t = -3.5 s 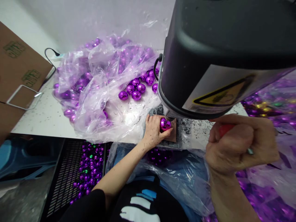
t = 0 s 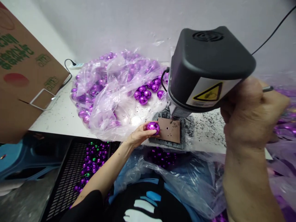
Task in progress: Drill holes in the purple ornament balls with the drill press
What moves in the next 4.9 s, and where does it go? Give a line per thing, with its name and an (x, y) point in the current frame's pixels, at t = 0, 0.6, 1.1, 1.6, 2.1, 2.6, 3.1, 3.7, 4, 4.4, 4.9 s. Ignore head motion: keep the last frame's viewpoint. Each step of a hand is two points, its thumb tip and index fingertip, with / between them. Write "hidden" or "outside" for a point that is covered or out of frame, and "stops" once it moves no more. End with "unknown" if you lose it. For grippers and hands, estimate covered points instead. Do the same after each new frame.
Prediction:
purple ornament ball: (153, 128) (164, 125) (166, 125) (170, 126) (170, 126) (171, 127) (170, 127) (170, 127) (166, 132) (153, 163) hidden
drill press lever with red grip: (245, 93) (246, 88) (244, 87) (244, 90) (220, 124) (216, 128) (214, 130) (225, 123) (244, 94) (241, 96) (236, 99)
left hand: (156, 130)/(158, 123) (170, 127)/(166, 118) (171, 129)/(167, 119) (174, 131)/(171, 121) (175, 132)/(172, 122) (175, 132)/(172, 122) (175, 132)/(171, 122) (175, 132)/(171, 121) (171, 140)/(168, 125) (155, 120)/(155, 113) (147, 102)/(147, 101)
right hand: (240, 76)/(223, 96) (249, 74)/(225, 97) (250, 74)/(227, 98) (248, 78)/(228, 101) (224, 118)/(211, 118) (216, 124)/(204, 122) (218, 127)/(207, 120) (228, 117)/(214, 113) (251, 74)/(225, 96) (249, 78)/(233, 104) (247, 81)/(225, 101)

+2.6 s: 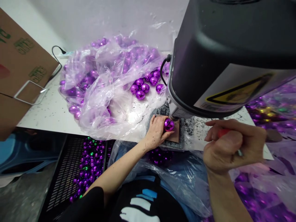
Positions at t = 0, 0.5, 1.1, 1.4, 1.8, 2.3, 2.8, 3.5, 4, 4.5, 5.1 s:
purple ornament ball: (169, 125) (168, 125) (168, 125) (163, 131) (149, 164) hidden hidden hidden hidden hidden hidden
purple ornament ball: (140, 95) (140, 95) (140, 95) (140, 95) (140, 95) (143, 99) (155, 119) (167, 124) stops
drill press lever with red grip: (224, 133) (221, 135) (237, 129) (274, 93) (268, 96) (261, 99) (276, 84) (276, 84) (239, 125) (223, 132) (217, 135)
left hand: (173, 131)/(171, 120) (174, 130)/(169, 120) (174, 131)/(169, 119) (169, 139)/(166, 123) (152, 118)/(153, 110) (143, 97)/(143, 96) (157, 121)/(157, 114) (172, 130)/(168, 118) stops
right hand: (225, 129)/(210, 125) (227, 132)/(214, 123) (244, 122)/(223, 115) outside/(241, 94) (293, 69)/(252, 105) (289, 74)/(241, 101) (292, 58)/(240, 90) outside/(240, 90) (245, 115)/(223, 117) (222, 128)/(213, 122) (212, 134)/(210, 124)

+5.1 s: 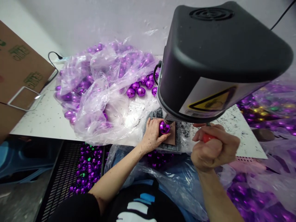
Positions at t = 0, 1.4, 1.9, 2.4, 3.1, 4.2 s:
purple ornament ball: (131, 93) (129, 94) (147, 122) (156, 128) (164, 128) (164, 128)
drill press lever with red grip: (208, 138) hidden hidden (258, 74) (259, 78) (213, 138)
left hand: (170, 133)/(165, 120) (141, 95)/(144, 89) (147, 121)/(152, 115) (159, 129)/(158, 122) (170, 132)/(165, 122) (170, 132)/(165, 122)

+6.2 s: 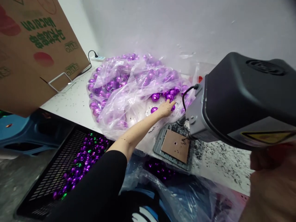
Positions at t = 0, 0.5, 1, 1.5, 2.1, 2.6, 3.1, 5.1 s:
purple ornament ball: (172, 107) (164, 138) (176, 140) (184, 144) (187, 142) (188, 141) (188, 141) hidden
purple ornament ball: (154, 110) (154, 110) (154, 110) (154, 110) (154, 110) (154, 110) (154, 110) (161, 116)
drill press lever with red grip: hidden hidden hidden hidden (254, 164) (256, 164) (246, 167) outside
left hand: (171, 110)/(175, 104) (175, 141)/(176, 132) (175, 142)/(175, 131) (181, 148)/(180, 136) (181, 147)/(180, 137) (181, 147)/(179, 137) (181, 148)/(180, 140) (166, 127)/(164, 115)

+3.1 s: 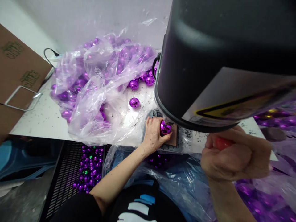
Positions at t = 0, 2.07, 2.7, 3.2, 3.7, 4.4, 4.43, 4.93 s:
purple ornament ball: (134, 102) (139, 106) (159, 126) (163, 127) stops
drill press lever with red grip: (224, 143) (285, 103) (294, 68) outside outside (223, 141) (224, 141) (219, 145)
left hand: (169, 132)/(166, 124) (147, 117)/(143, 104) (164, 134)/(160, 119) (168, 134)/(164, 121) (172, 131)/(165, 122) stops
right hand: (224, 144)/(209, 129) (280, 75)/(240, 101) unknown

